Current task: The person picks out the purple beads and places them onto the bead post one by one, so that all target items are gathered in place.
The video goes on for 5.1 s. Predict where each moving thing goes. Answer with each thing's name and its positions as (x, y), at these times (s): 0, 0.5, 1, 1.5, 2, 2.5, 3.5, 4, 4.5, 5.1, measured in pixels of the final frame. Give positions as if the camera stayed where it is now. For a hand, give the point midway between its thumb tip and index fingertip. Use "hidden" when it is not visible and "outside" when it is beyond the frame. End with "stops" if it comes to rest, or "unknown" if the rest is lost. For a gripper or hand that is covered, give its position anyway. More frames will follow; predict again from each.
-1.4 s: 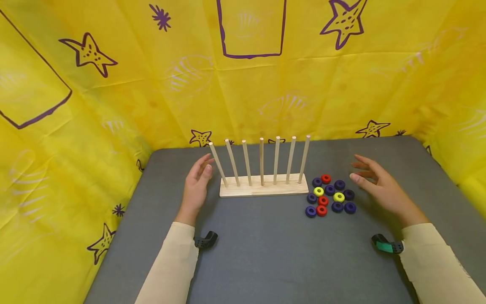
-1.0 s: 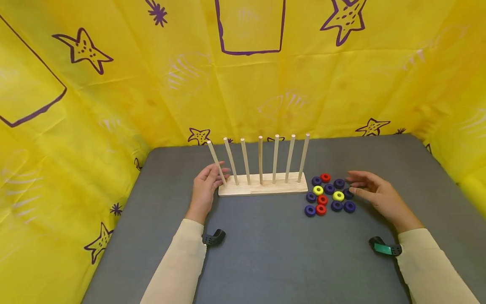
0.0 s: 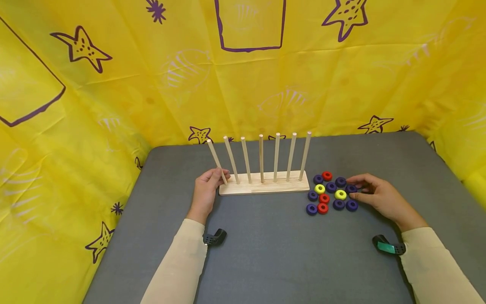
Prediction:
purple ring bead: (352, 190) (352, 189) (351, 188) (352, 186) (353, 182) (352, 177) (338, 151) (319, 142) (300, 135) (287, 130)
right hand: (348, 188) (350, 188) (349, 189) (351, 188) (352, 185) (349, 179) (335, 156) (316, 145) (295, 139) (283, 132)

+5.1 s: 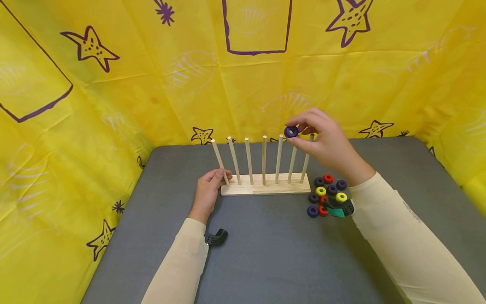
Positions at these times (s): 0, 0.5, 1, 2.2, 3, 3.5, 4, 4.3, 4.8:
purple ring bead: (291, 132) (284, 134) (282, 135) (276, 181) stops
right hand: (286, 134) (278, 137) (277, 138) (278, 140) (293, 122) (310, 125) (328, 134) (339, 139) (348, 152)

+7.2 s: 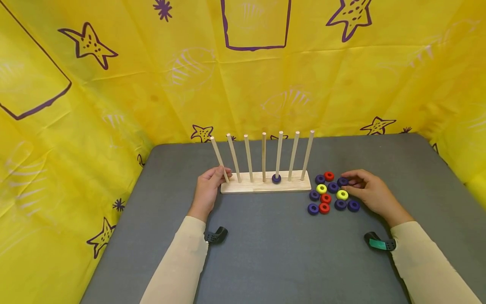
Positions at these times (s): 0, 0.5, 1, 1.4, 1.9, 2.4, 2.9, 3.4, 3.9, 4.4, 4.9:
purple ring bead: (342, 182) (344, 180) (344, 179) (345, 178) (345, 177) (344, 174) (340, 170) (336, 163) (331, 154) (317, 145) (301, 136)
right hand: (342, 184) (343, 182) (344, 182) (344, 181) (342, 179) (341, 177) (336, 174) (333, 166) (328, 158) (312, 148) (298, 139)

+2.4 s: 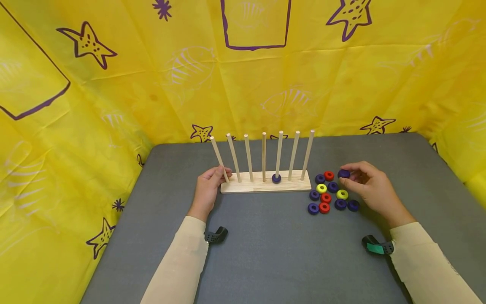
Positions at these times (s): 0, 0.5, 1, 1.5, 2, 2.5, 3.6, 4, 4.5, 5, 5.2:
purple ring bead: (344, 174) (341, 169) (337, 162) (332, 154) (318, 144) (302, 136) (285, 131) (282, 131) stops
right hand: (341, 177) (337, 173) (333, 165) (328, 157) (312, 148) (298, 139) (280, 133) (277, 133) stops

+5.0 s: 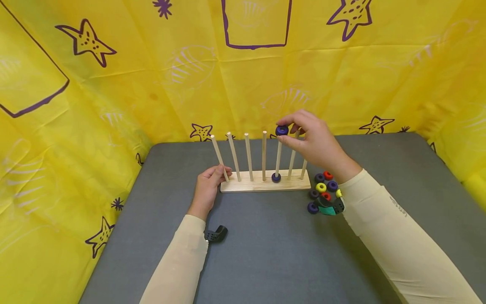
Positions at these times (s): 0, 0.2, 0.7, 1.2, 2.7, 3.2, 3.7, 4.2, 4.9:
purple ring bead: (282, 130) (281, 131) (277, 174) stops
right hand: (276, 133) (276, 133) (277, 136) (281, 133) (320, 132) (331, 145) (337, 162) (333, 175) (330, 185)

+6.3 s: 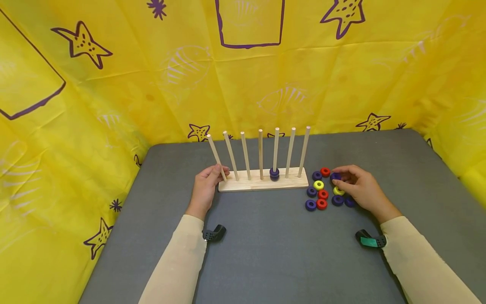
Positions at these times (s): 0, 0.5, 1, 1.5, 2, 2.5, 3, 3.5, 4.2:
purple ring bead: (336, 177) (336, 176) (333, 173) (331, 170) (331, 165) (329, 158) (320, 145) (303, 134) (287, 128)
right hand: (333, 178) (333, 177) (330, 174) (328, 171) (327, 168) (325, 161) (316, 147) (299, 136) (283, 130)

